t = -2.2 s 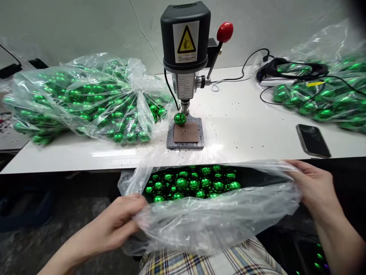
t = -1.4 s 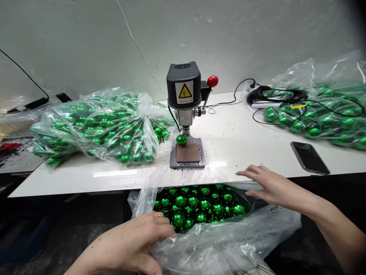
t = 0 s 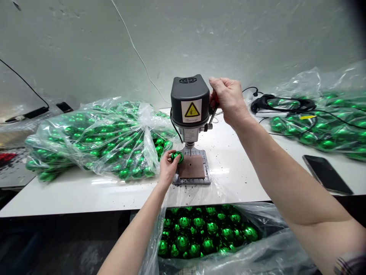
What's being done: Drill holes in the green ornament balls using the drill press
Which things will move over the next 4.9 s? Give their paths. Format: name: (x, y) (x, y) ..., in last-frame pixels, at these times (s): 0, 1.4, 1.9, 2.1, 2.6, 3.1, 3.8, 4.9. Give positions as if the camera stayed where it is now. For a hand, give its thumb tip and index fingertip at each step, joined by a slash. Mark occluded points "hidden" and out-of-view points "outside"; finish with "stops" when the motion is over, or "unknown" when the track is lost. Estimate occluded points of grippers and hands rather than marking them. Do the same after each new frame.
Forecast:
drill press lever with red knob: (216, 96) (216, 96) (219, 103) (222, 124) (224, 145) (223, 128) (221, 112) (219, 100)
shiny green ornament ball: (177, 157) (192, 160) (191, 160) (191, 160) (191, 160) (189, 160) hidden hidden
left hand: (181, 155)/(176, 152) (195, 165)/(190, 155) (195, 166)/(188, 156) (195, 166)/(188, 157) (195, 166)/(189, 157) (194, 165)/(187, 157) (163, 151)/(166, 147) (189, 166)/(183, 155)
right hand: (209, 76)/(212, 92) (209, 69)/(212, 87) (216, 69)/(217, 101) (220, 98)/(221, 125) (212, 140)/(224, 155) (216, 115)/(222, 136) (216, 91)/(220, 116) (212, 71)/(216, 97)

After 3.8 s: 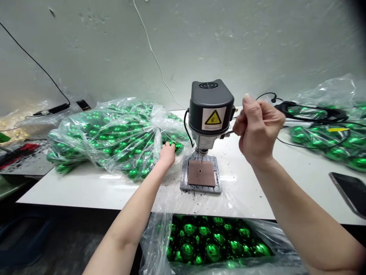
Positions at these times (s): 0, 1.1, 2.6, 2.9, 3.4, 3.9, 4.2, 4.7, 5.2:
drill press lever with red knob: (247, 121) (244, 106) (242, 102) (244, 108) (246, 151) (249, 138) (248, 120) (248, 120) (244, 107)
shiny green ornament ball: hidden (196, 166) (203, 165) (203, 165) (202, 166) (202, 166) (201, 197) (198, 255) (198, 255)
shiny green ornament ball: hidden (180, 146) (180, 146) (180, 146) (180, 146) (180, 146) (180, 146) (180, 145) (186, 163)
left hand: (173, 153)/(176, 149) (200, 171)/(194, 159) (206, 171)/(200, 161) (207, 172)/(199, 161) (207, 172)/(199, 162) (206, 170)/(198, 161) (207, 199)/(200, 186) (182, 149)/(183, 144) (188, 163)/(185, 156)
right hand: (244, 97)/(245, 124) (240, 75)/(239, 103) (242, 68)/(238, 98) (244, 75)/(241, 105) (245, 141)/(244, 162) (247, 122)/(246, 148) (245, 92)/(249, 123) (244, 95)/(250, 123) (247, 85)/(243, 104)

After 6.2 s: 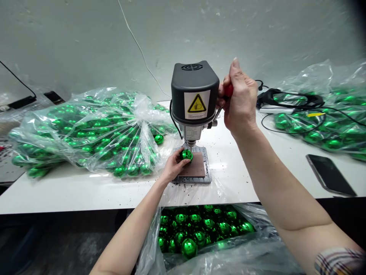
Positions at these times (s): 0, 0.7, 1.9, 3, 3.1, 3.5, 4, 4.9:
drill press lever with red knob: (229, 90) (230, 90) (229, 148) (231, 103) (231, 103) (232, 102) stops
shiny green ornament ball: (159, 139) (159, 139) (159, 139) (160, 136) (163, 140) (179, 164) (184, 159) (191, 158)
left hand: (189, 160)/(185, 147) (196, 165)/(190, 153) (195, 166)/(187, 156) (163, 143)/(162, 134) (166, 144)/(163, 135) (183, 168)/(181, 156) (185, 163)/(182, 153) (196, 162)/(190, 152)
right hand: (243, 46)/(226, 87) (240, 43)/(227, 89) (219, 145)/(228, 159) (233, 70)/(233, 107) (233, 69)/(233, 107) (236, 67)/(233, 105) (240, 61)/(235, 104) (236, 67)/(235, 106)

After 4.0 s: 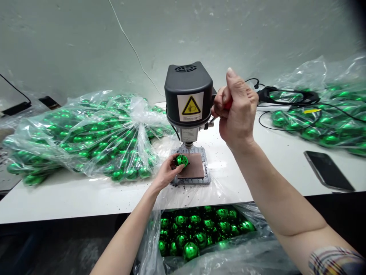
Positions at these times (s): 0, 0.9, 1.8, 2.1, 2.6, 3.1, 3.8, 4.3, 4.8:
drill press lever with red knob: (228, 102) (229, 101) (225, 148) (230, 123) (226, 103) stops
shiny green ornament ball: (182, 161) (189, 159) (187, 161) (187, 162) (178, 212) hidden hidden hidden hidden
shiny green ornament ball: hidden hidden hidden hidden hidden (159, 133) (175, 157) (186, 157) (189, 159)
left hand: (184, 165)/(181, 154) (194, 163)/(188, 153) (194, 163)/(188, 153) (193, 162)/(187, 154) (167, 146)/(168, 150) (165, 134)/(162, 129) (174, 156)/(171, 152) (188, 160)/(183, 151) (193, 165)/(187, 155)
right hand: (233, 62)/(230, 105) (229, 68)/(230, 107) (215, 146)/(226, 159) (229, 105)/(228, 137) (228, 72)/(228, 108) (229, 72)/(226, 107) (232, 67)/(229, 109) (232, 70)/(228, 106) (232, 72)/(230, 110)

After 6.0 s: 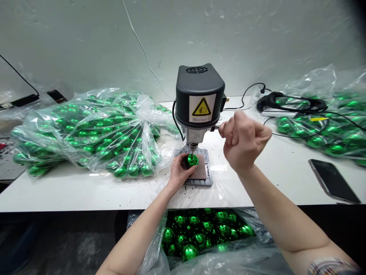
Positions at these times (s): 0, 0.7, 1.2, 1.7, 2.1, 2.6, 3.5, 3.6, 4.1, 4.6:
drill press lever with red knob: (236, 134) (238, 114) (239, 114) (240, 116) (242, 114) (241, 114) (234, 146) (233, 148) (237, 135) (239, 110)
shiny green ornament ball: hidden hidden (171, 143) (181, 160) (189, 159) (191, 161) (193, 160) (193, 160) (192, 160) hidden
left hand: (196, 165)/(190, 155) (169, 134)/(169, 133) (173, 141)/(171, 135) (184, 164)/(180, 152) (191, 165)/(187, 154) (195, 165)/(189, 157) (198, 165)/(191, 156) (197, 165)/(190, 156) (198, 164)/(190, 156) (170, 145)/(172, 147)
right hand: (237, 114)/(237, 145) (241, 87)/(238, 122) (243, 86)/(238, 123) (245, 84)/(239, 121) (249, 82)/(241, 123) (246, 85)/(239, 122) (232, 135)/(235, 157) (229, 138)/(235, 158) (236, 116)/(236, 146) (242, 81)/(240, 116)

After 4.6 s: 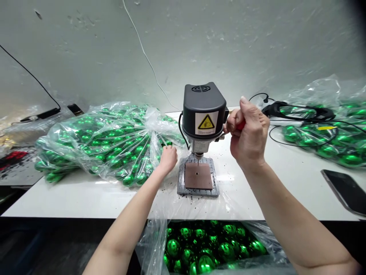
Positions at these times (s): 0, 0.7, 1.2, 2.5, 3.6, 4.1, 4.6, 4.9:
drill press lever with red knob: (241, 124) (241, 124) (242, 124) (242, 124) (238, 109) (239, 113) (240, 151) (238, 158)
shiny green ornament ball: (169, 146) (181, 165) (187, 170) (198, 168) (196, 169) (198, 170) stops
left hand: (176, 154)/(178, 156) (179, 165)/(180, 161) (184, 168)/(182, 164) (203, 175)/(195, 163) (200, 175)/(193, 163) (206, 175)/(196, 165) stops
right hand: (242, 99)/(242, 129) (244, 99)/(242, 127) (248, 98)/(240, 126) (250, 98)/(241, 127) (251, 77)/(233, 106) (244, 84)/(238, 114) (239, 138)/(241, 163) (230, 153)/(239, 168)

